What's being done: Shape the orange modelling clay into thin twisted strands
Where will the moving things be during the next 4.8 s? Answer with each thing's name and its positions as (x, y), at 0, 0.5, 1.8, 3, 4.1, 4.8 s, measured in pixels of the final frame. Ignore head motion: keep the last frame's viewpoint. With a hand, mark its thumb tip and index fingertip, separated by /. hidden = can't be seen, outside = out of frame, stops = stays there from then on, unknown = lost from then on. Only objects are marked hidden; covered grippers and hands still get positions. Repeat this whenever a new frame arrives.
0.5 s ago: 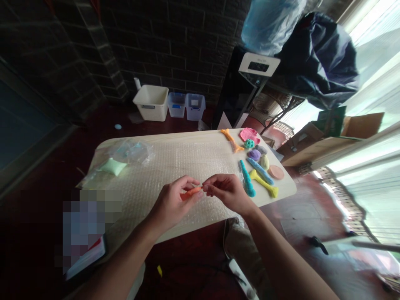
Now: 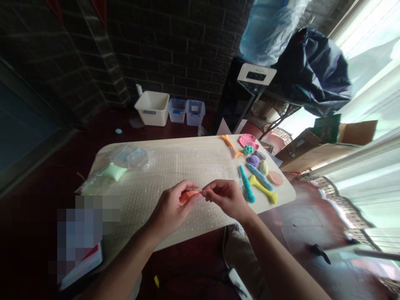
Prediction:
orange modelling clay: (191, 194) (185, 190) (183, 192) (190, 196) (191, 193) (191, 192)
left hand: (199, 193)/(200, 192) (191, 189)/(191, 191) (190, 192)/(190, 188) (196, 196)/(196, 192) (191, 194)/(193, 201) (191, 194)/(193, 197)
right hand: (202, 193)/(201, 194) (196, 189)/(195, 193) (195, 192)/(196, 193) (194, 195)/(195, 195) (195, 197)/(192, 191) (193, 197)/(192, 194)

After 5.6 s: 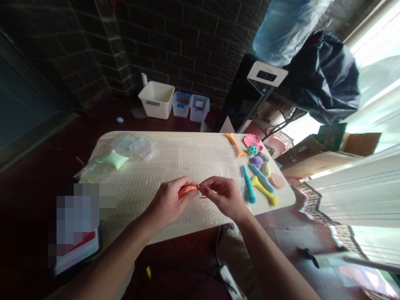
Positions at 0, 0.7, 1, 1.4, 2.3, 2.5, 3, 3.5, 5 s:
left hand: (198, 191)/(197, 189) (196, 188)/(195, 189) (196, 189)/(194, 190) (198, 191)/(198, 195) (194, 191)/(196, 192) (195, 190)/(196, 188) (195, 190)/(195, 190) (195, 191)/(196, 190) (190, 196)/(186, 203)
right hand: (200, 189)/(198, 189) (197, 189)/(196, 192) (197, 190)/(194, 190) (199, 192)/(197, 189) (197, 191)/(194, 189) (201, 185)/(196, 183) (197, 192)/(195, 190) (195, 193)/(192, 191) (190, 194)/(189, 196)

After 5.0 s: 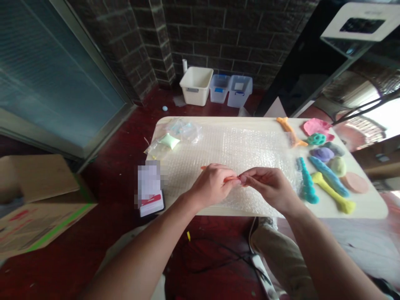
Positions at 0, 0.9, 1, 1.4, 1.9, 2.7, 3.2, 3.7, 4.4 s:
left hand: (239, 181)/(235, 187) (239, 176)/(239, 179) (238, 176)/(238, 178) (240, 177)/(240, 179) (241, 178)/(240, 179) (239, 180)/(237, 179) (242, 177)/(238, 176) (241, 181)/(236, 180) (237, 181)/(233, 180)
right hand: (241, 179)/(238, 182) (243, 179)/(240, 178) (243, 179)/(239, 176) (244, 177)/(241, 177) (245, 178)/(240, 176) (244, 178)/(239, 178) (245, 175)/(238, 173) (242, 177)/(240, 179) (240, 180)/(237, 179)

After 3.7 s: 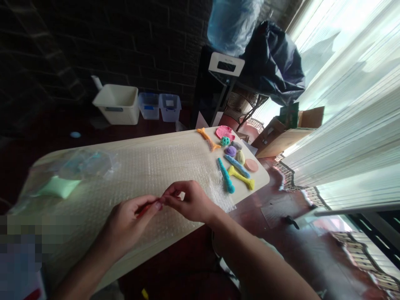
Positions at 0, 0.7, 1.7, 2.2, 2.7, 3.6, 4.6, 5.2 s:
left hand: (163, 204)/(163, 203) (161, 206)/(161, 203) (156, 206)/(160, 209) (155, 209)/(157, 208) (150, 207)/(153, 215) (151, 208)/(155, 209) (148, 208)/(151, 214) (148, 209)/(151, 212)
right hand: (158, 202)/(162, 202) (159, 205)/(159, 203) (153, 206)/(155, 205) (154, 204)/(156, 204) (152, 207)/(149, 204) (146, 209)/(149, 207) stops

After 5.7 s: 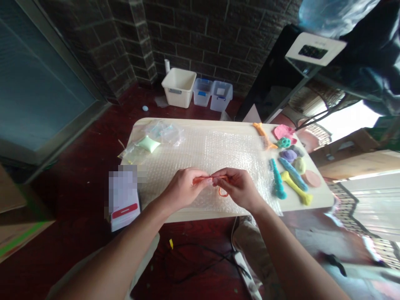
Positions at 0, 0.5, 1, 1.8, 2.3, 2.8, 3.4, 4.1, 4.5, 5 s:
orange modelling clay: (208, 178) (211, 178) (217, 174) (220, 182) (220, 184) (219, 183) (214, 176) (210, 171) (210, 174) (212, 174)
left hand: (212, 179)/(212, 184) (213, 179)/(215, 180) (219, 175)/(218, 176) (214, 175)/(215, 175) (211, 173)/(212, 172) (206, 176)/(208, 179) (204, 174)/(206, 175) (206, 171)/(208, 176) stops
right hand: (213, 179)/(210, 178) (218, 178)/(213, 178) (224, 178)/(220, 177) (219, 176)/(216, 176) (215, 173)/(213, 176) (213, 175)/(208, 174) (210, 171)/(208, 173) (208, 173)/(206, 172) (210, 175)/(207, 175) (211, 175)/(207, 173)

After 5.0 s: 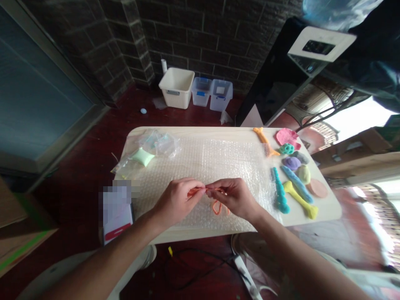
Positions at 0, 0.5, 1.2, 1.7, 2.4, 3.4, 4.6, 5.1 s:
orange modelling clay: (208, 193) (204, 192) (205, 200) (204, 201) (208, 200) (207, 195) (205, 192) (204, 192)
left hand: (204, 190)/(206, 192) (203, 193)/(203, 198) (204, 201)/(207, 202) (205, 199)/(205, 203) (203, 201)/(202, 205) (204, 197)/(205, 200) (203, 193)/(201, 196) (202, 192)/(203, 194)
right hand: (206, 194)/(203, 190) (206, 194)/(201, 191) (208, 202)/(204, 196) (208, 199)/(206, 199) (208, 200)/(205, 198) (208, 200)/(204, 195) (206, 196)/(203, 191) (205, 194)/(201, 194)

